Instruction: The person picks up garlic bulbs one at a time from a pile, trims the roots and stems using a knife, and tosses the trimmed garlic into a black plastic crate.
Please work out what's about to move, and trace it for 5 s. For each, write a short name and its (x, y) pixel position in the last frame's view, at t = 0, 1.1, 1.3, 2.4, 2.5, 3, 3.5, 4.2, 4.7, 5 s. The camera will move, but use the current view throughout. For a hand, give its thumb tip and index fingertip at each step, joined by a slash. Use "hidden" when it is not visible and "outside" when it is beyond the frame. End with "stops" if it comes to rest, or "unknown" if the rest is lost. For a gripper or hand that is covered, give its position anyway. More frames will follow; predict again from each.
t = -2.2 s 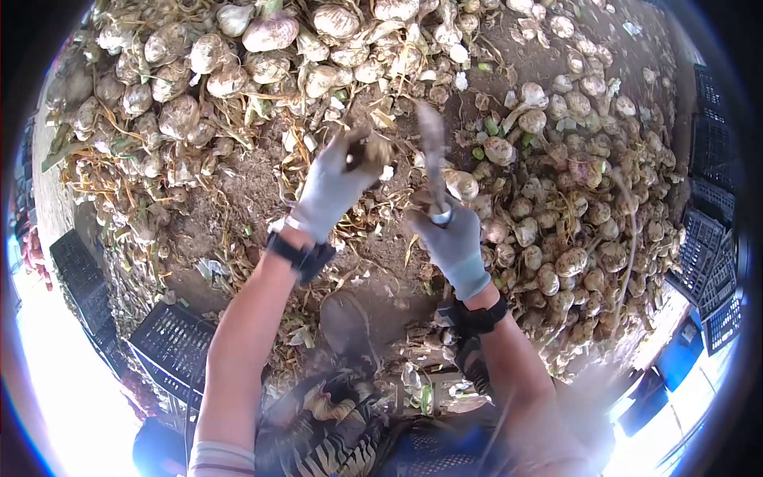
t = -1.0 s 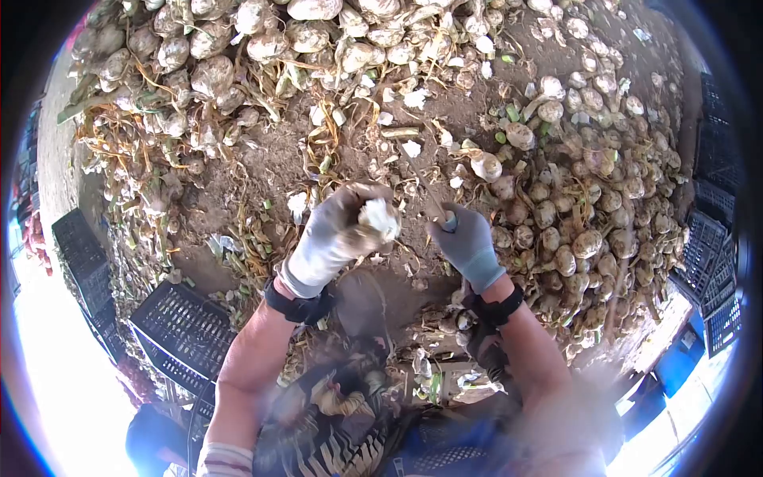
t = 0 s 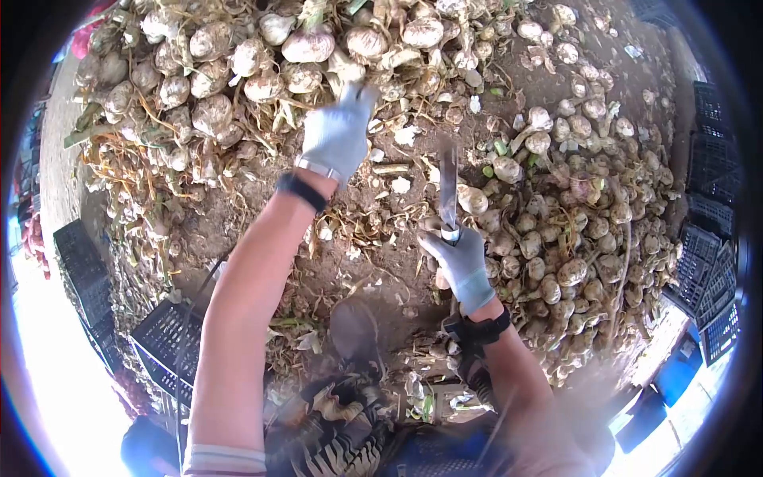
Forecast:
broad-bladed knife: (448, 191) (336, 270) (406, 221) (441, 225) (444, 225) (432, 183) (336, 255) (411, 204) (376, 251) (385, 269)
large white garlic bulb: (349, 81) (341, 243) (349, 280) (539, 239) (633, 253) hidden hidden hidden hidden hidden
garlic bulb: hidden hidden hidden hidden hidden (346, 200) (348, 231) (372, 257) (340, 258) (337, 235)
left hand: (349, 117)/(369, 94) (353, 277)/(344, 229) (366, 300)/(351, 239) (428, 284)/(425, 206) (384, 214)/(363, 170) (346, 224)/(343, 225) (321, 244)/(336, 235) (349, 263)/(361, 237) (335, 244)/(343, 240) (345, 239)/(344, 235)
right hand: (421, 237)/(424, 228) (392, 274)/(388, 264) (425, 252)/(424, 245) (397, 274)/(397, 273) (407, 264)/(406, 261) (398, 226)/(398, 218) (383, 263)/(381, 255) (378, 254)/(370, 243) (372, 273)/(379, 256) (390, 286)/(401, 288)

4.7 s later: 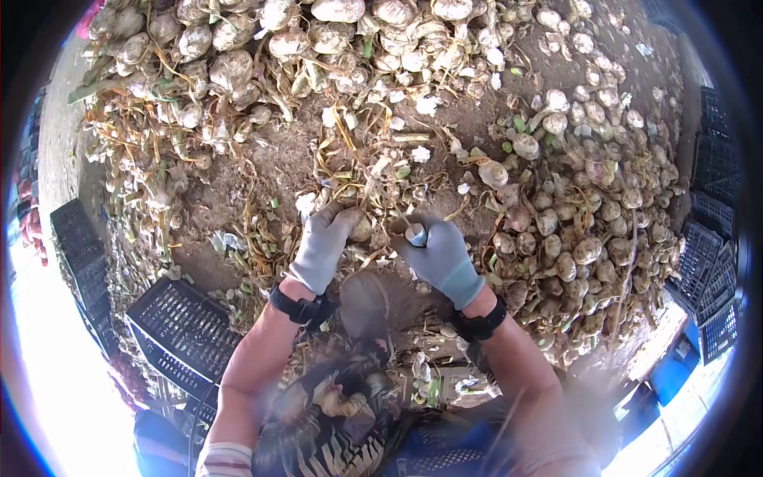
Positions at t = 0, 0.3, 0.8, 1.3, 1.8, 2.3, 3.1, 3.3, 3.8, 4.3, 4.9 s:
broad-bladed knife: (398, 217) (401, 241) (399, 231) (438, 195) (476, 188) (466, 185) (414, 182) (413, 176) (334, 254) (386, 205) (402, 200)
garlic bulb: (358, 225) (352, 205) (351, 210) hidden hidden hidden hidden hidden hidden hidden hidden
bunch of untrimmed garlic: hidden hidden hidden outside (251, 97) (255, 157) stops
garlic bulb: hidden hidden hidden hidden hidden (294, 160) (327, 215) (349, 227) (349, 226) (347, 251) (581, 401)
left hand: (354, 210)/(361, 207) (361, 208)/(359, 205) (367, 217)/(364, 211) (310, 14)/outside (331, 153)/(325, 107) (308, 213)/(302, 175) (332, 235)/(318, 204) (356, 252)/(347, 213) (347, 266)/(337, 231) (359, 272)/(351, 228) (451, 342)/(484, 311)
right hand: (393, 240)/(400, 223) (406, 259)/(416, 262) (399, 259)/(407, 262) (419, 240)/(420, 238) (444, 231)/(448, 227) (438, 228)/(440, 224) (385, 232)/(387, 222) (370, 232)/(368, 215) (390, 256)/(386, 252) (405, 238)/(410, 223) (410, 273)/(416, 266)

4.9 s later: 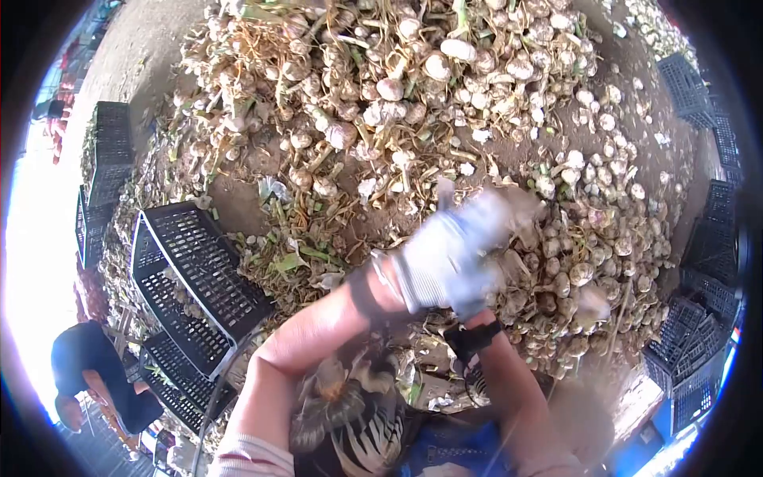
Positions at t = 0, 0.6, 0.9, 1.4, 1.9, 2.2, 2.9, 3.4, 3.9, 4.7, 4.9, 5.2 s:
broad-bladed knife: (445, 197) (448, 198) (392, 221) (340, 286) (404, 234) (377, 231) (439, 213) (426, 173) (378, 229) (402, 238) (423, 236) (433, 243)
garlic bulb: hidden (386, 240) (333, 280) (355, 258) (353, 266) (360, 261) hidden hidden hidden hidden hidden hidden
garlic bulb: hidden hidden hidden (293, 179) (293, 179) (293, 179) (333, 200) (373, 221) (362, 241) (356, 272) (370, 261) (351, 235)
left hand: (493, 253)/(525, 209) (383, 260)/(374, 224) (350, 300)/(344, 263) (358, 283)/(346, 246) (359, 291)/(365, 254) (362, 277)/(369, 249) (335, 175)/(344, 159) (383, 244)/(360, 200) (363, 261)/(360, 222) (350, 297)/(366, 261) (377, 287)/(380, 249) (358, 265)/(360, 258)
right hand: (434, 259)/(439, 256) (407, 244)/(410, 228) (357, 283)/(361, 270) (385, 296)/(387, 290) (434, 265)/(435, 265) (394, 264)/(395, 258) (428, 249)/(431, 252) (384, 223)/(384, 212) (395, 259)/(392, 244) (429, 254)/(431, 252) (424, 250)/(428, 245) (428, 264)/(432, 261)

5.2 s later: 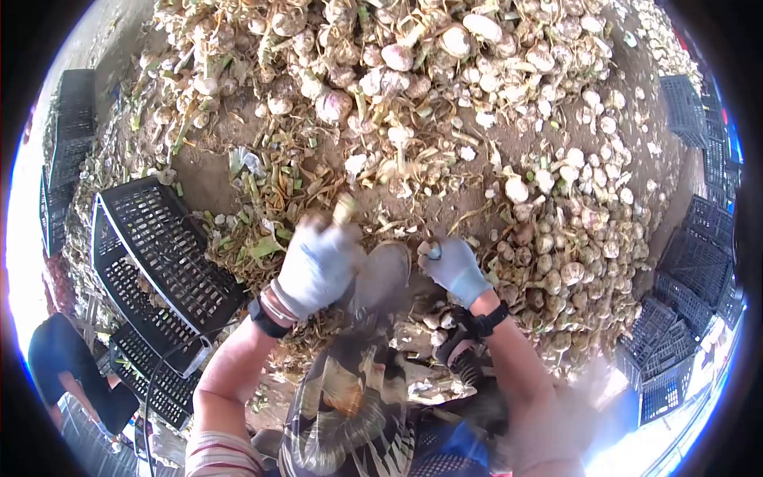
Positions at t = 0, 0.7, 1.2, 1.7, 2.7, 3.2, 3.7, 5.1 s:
broad-bladed knife: (428, 233) (475, 157) (380, 245) (372, 252) (464, 187) (438, 168) (358, 246) (439, 198)
garlic bulb: hidden (421, 201) (399, 222) (392, 225) hidden hidden hidden hidden
garlic bulb: hidden hidden hidden hidden hidden (389, 220) (372, 217) hidden
left hand: (353, 260)/(355, 253) (415, 220)/(429, 176) (403, 254)/(392, 218) (394, 251)/(390, 219) (349, 136)/(355, 110) (394, 238)/(394, 205) (375, 245)/(368, 202) (415, 155)/(395, 111)
right hand: (423, 256)/(425, 251) (437, 197)/(433, 190) (436, 250)/(435, 244) (425, 253)/(426, 248) (438, 226)/(438, 222) (405, 210)/(404, 202) (413, 248)/(411, 245) (425, 239)/(424, 230)

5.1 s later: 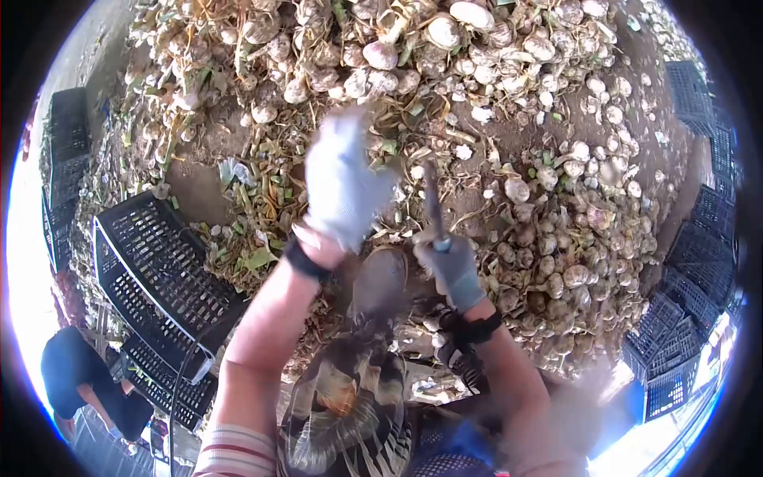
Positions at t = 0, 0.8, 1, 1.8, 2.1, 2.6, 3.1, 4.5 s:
broad-bladed knife: (433, 203) (448, 170) (457, 181) (350, 280) (353, 284) (448, 207) (411, 205) (353, 253)
large purplish garlic bulb: (346, 122) (371, 261) (362, 278) (347, 275) (345, 289) (350, 288) (493, 320) hidden
left hand: (399, 166)/(375, 118) (392, 276)/(365, 210) (393, 284)/(367, 217) (365, 307)/(341, 239) (361, 318)/(348, 243) (339, 247)/(343, 222) (481, 333)/(520, 269) (363, 268)/(353, 223)
right hand: (419, 246)/(418, 237) (402, 236)/(398, 216) (398, 248)/(394, 230) (402, 281)/(403, 276) (388, 280)/(386, 269) (391, 261)/(388, 239) (403, 245)/(400, 242) (406, 264)/(409, 259)

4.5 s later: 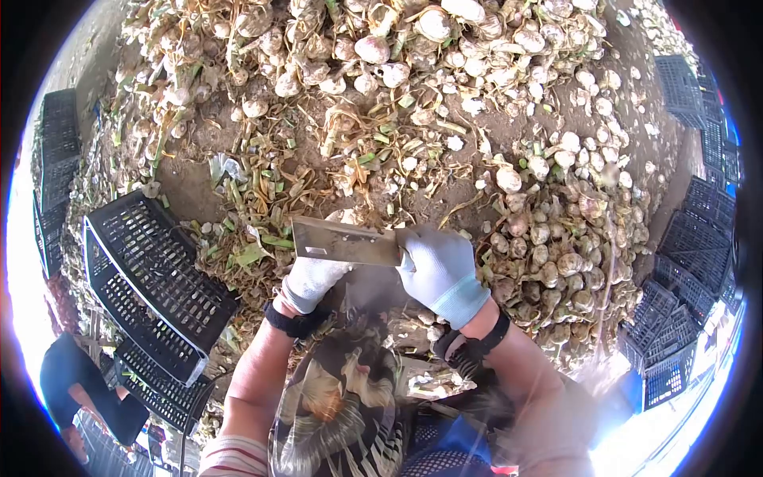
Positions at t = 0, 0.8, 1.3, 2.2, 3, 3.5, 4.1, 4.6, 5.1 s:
broad-bladed knife: (347, 243) (372, 201) (450, 169) (335, 229) (345, 192) (422, 180) (408, 124) (331, 223) (344, 187)
garlic bulb: (342, 119) (342, 119) (333, 117) (353, 202) (351, 217) hidden hidden hidden hidden
garlic bulb: (255, 106) (255, 106) (255, 106) (255, 106) (255, 106) (254, 107) (348, 190) (355, 197) (344, 206)
left hand: (357, 259)/(346, 214) (353, 252)/(372, 249) (332, 138)/(323, 108) (329, 234)/(326, 194) (356, 246)/(366, 233) (269, 111)/(237, 116) (364, 208)/(353, 171) (350, 235)/(334, 187) (355, 236)/(363, 227)
right hand: (401, 253)/(404, 248) (396, 235)/(397, 234) (421, 214)/(421, 208) (389, 233)/(391, 227) (386, 224)/(386, 219) (402, 228)/(403, 224) (368, 185)/(368, 168) (393, 221)/(388, 217) (388, 218)/(388, 209)

